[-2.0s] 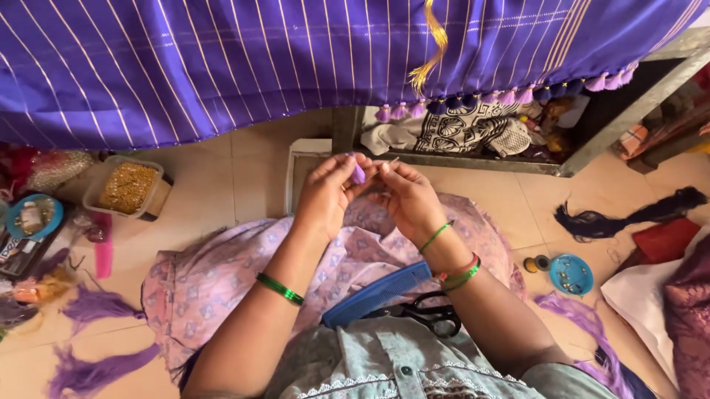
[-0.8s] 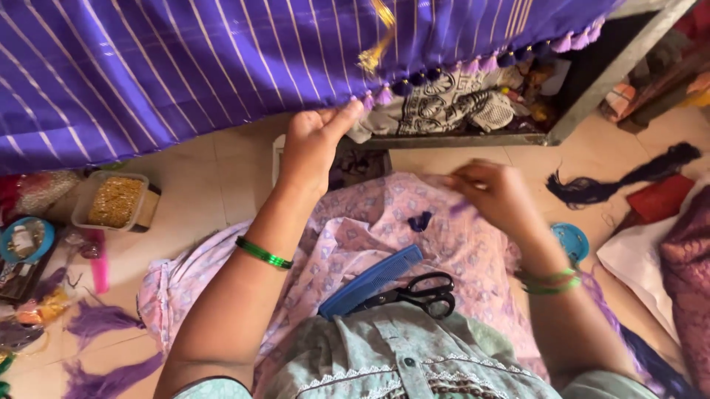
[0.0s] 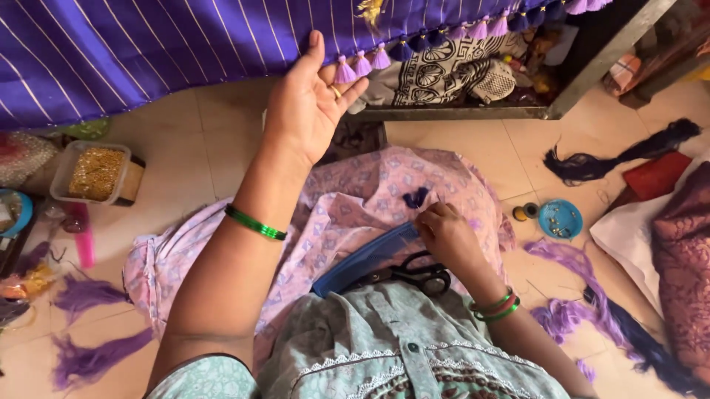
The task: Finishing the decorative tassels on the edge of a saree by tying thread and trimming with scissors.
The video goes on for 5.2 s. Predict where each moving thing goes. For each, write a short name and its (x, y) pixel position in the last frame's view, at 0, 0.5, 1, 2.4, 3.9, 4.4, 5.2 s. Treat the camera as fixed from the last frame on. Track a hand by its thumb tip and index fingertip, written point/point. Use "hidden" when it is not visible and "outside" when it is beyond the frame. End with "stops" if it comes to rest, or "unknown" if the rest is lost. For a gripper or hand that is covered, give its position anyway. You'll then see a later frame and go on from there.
black-handled scissors: (404, 274) (398, 270) (498, 254) (511, 147) (530, 42) (536, 44) (567, 30)
purple striped saree with tassels: (277, 39) (267, 33) (257, 32) outside outside outside outside
left hand: (313, 37)/(340, 35) (332, 28)/(351, 49) (369, 66)/(373, 71) (341, 52)/(350, 50) outside (365, 7)/outside outside
right hand: (418, 226)/(418, 222) (426, 281)/(422, 261) (511, 283)/(501, 262) (522, 203)/(530, 157) (530, 125)/(570, 86) (536, 132)/(573, 83) (552, 120)/(581, 76)

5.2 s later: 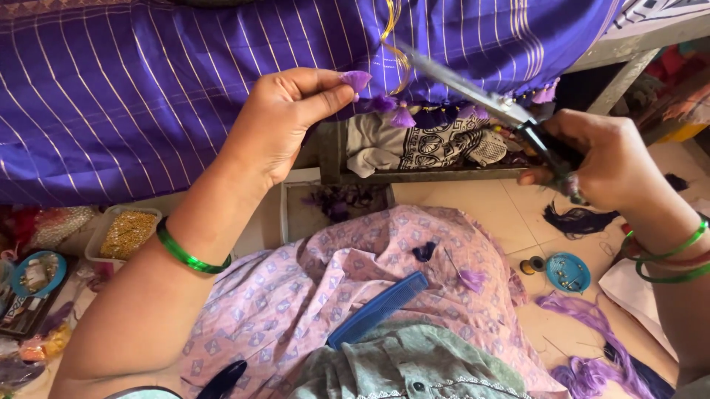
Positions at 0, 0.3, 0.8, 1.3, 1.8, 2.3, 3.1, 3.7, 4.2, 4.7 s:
black-handled scissors: (516, 114) (494, 120) (472, 125) (481, 125) (477, 132) (455, 287) (447, 322) stops
purple striped saree with tassels: (294, 55) (292, 57) (291, 58) (292, 60) (295, 63) (255, 135) stops
left hand: (347, 98)/(354, 82) (347, 98)/(356, 78) (350, 100)/(358, 94) (356, 104)/(362, 96) (359, 114)/(365, 106) (322, 264)/(322, 255) (338, 283)/(376, 292) (357, 287)/(350, 339) (363, 298)/(394, 289) (397, 376)/(377, 342)
right hand: (524, 178)/(541, 144) (511, 185)/(530, 146) (486, 190)/(516, 150) (492, 180)/(520, 161) (495, 187)/(525, 162) (474, 315)/(465, 291) (350, 352)/(330, 301) (338, 394)/(328, 305) (379, 303)/(369, 305) (372, 289)/(364, 324)

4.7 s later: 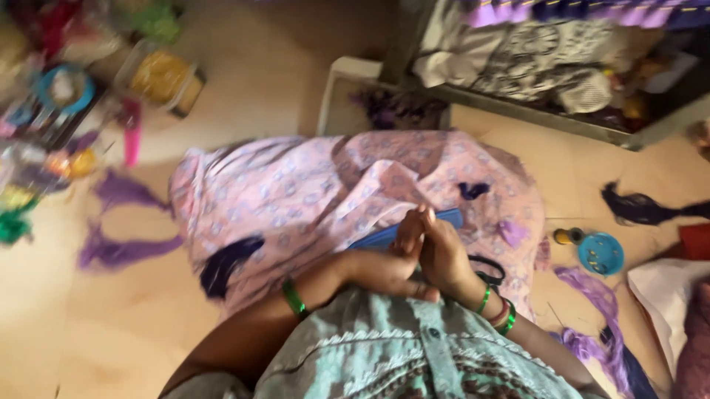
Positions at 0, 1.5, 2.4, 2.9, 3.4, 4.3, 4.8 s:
blue comb: (394, 233) (399, 229) (467, 221) (628, 207) (627, 202) (575, 199) (633, 233)
long navy thread bundle on a needle: (227, 263) hidden (482, 171) (579, 197) (575, 190) (559, 186) (548, 158)
left hand: (427, 302)/(407, 261) (280, 224)/(280, 222) (445, 155)/(453, 158) (542, 173)/(537, 178) (530, 180)/(525, 183) (516, 172)/(514, 176) (495, 126)/(494, 132)
right hand: (439, 216)/(415, 246) (423, 233)/(417, 225) (468, 204)/(455, 207) (612, 233)/(624, 228) (614, 234)/(630, 228) (594, 231)/(606, 214) (631, 246)/(631, 235)

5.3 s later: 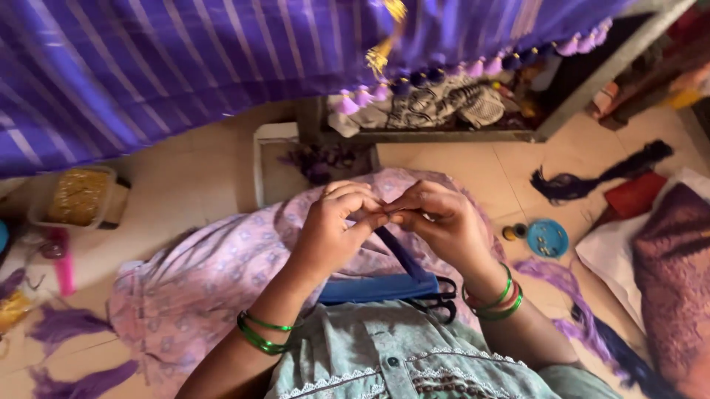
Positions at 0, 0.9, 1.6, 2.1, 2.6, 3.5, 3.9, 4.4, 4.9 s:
long navy thread bundle on a needle: (397, 246) (389, 208) (351, 207) (354, 198) (343, 194) (332, 195) (342, 188) (340, 182) (376, 107)
purple striped saree with tassels: (272, 55) (288, 69) (289, 85) (288, 82) (283, 78) (286, 81) (284, 75) stops
left hand: (386, 219)/(378, 213) (366, 130)/(374, 134) (342, 167)/(345, 158) (343, 171)/(346, 164) (341, 165)/(350, 175) (338, 149)/(357, 160) (337, 155)/(351, 175) (330, 147)/(345, 170) (327, 144)/(340, 159)
right hand: (395, 216)/(391, 203) (392, 181)/(390, 176) (373, 169)/(372, 172) (368, 176)/(366, 178) (352, 167)/(357, 173) (343, 168)/(350, 158) (379, 123)/(387, 125) (389, 110)/(394, 115) (483, 11)/(495, 18)

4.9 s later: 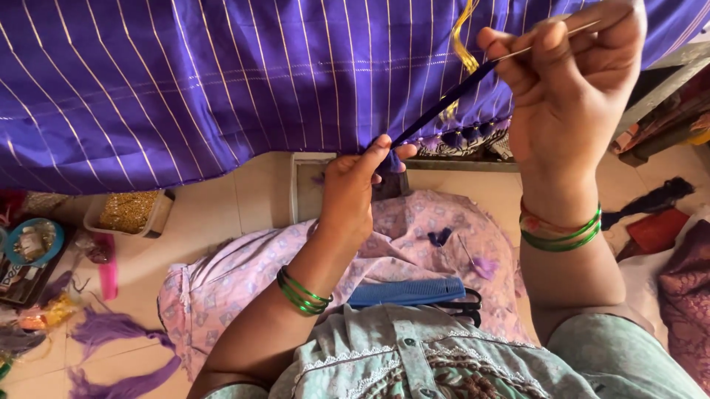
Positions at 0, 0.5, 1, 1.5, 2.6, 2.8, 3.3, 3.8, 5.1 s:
long navy thread bundle on a needle: (439, 107) (430, 191) (388, 165) (375, 168) (380, 181) (382, 180) (377, 183) (391, 199) (381, 175)
purple striped saree with tassels: (327, 80) (344, 85) (338, 77) (333, 71) (330, 72) (331, 69) (323, 67) (337, 70) (335, 82)
gold thread bundle: (463, 50) (463, 50) (463, 50) (463, 50) (463, 50) (463, 50) (465, 48) (459, 66) (459, 66)
single gold thread strand: hidden hidden hidden hidden hidden hidden hidden (393, 124) (386, 217)
left hand: (384, 141)/(394, 157) (401, 166)/(406, 155) (387, 164)/(400, 163) (387, 150)/(390, 159) (389, 155)/(387, 155) (391, 152)/(388, 149) (387, 151)/(384, 151) (395, 155)/(396, 160) (377, 145)/(381, 148)
right hand: (559, 22)/(567, 28) (540, 204)/(528, 212) (423, 138)/(399, 153) (387, 166)/(380, 170) (530, 88)/(519, 96) outside outside (410, 177)/(416, 181) (438, 290)/(438, 290)

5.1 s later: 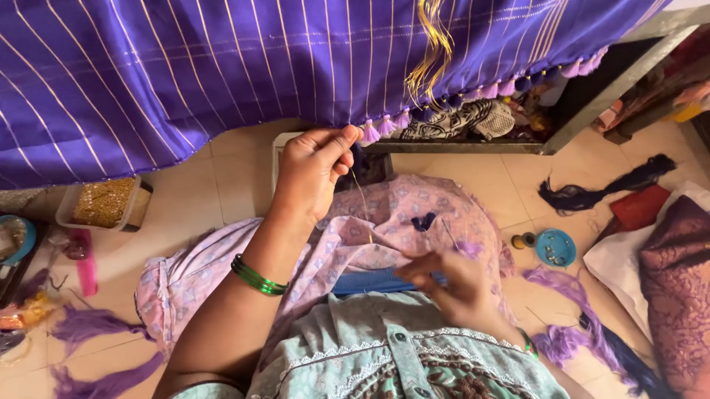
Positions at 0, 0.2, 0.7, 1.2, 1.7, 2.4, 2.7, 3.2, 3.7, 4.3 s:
long navy thread bundle on a needle: (357, 162) (354, 169) (361, 178) (366, 165) (351, 168) (336, 112) (334, 136) (332, 151) (344, 137) (322, 142)
purple striped saree with tassels: (305, 64) (304, 65) (299, 62) (295, 66) (285, 66) (257, 51) (269, 52) (279, 51) (275, 39) (280, 40)
single gold thread strand: (364, 205) (378, 178) (353, 159) (376, 183) (371, 164) (340, 109) (355, 122) (359, 145) (346, 123) (343, 129)
left hand: (352, 131)/(357, 134) (353, 132)/(359, 136) (365, 145)/(367, 156) (361, 137)/(369, 142) (360, 138)/(354, 149) (338, 123)/(336, 113) (355, 134)/(352, 129) (359, 142)/(355, 137) (357, 136)/(359, 133) (345, 133)/(337, 127)
right hand: (418, 278)/(417, 278) (539, 239)/(529, 231) (369, 194)/(353, 155) (389, 218)/(391, 174) (382, 170)/(385, 163) (337, 95)/(339, 89) (352, 95)/(356, 87) (370, 146)/(360, 139) (355, 134)/(358, 116) (334, 117)/(326, 114)

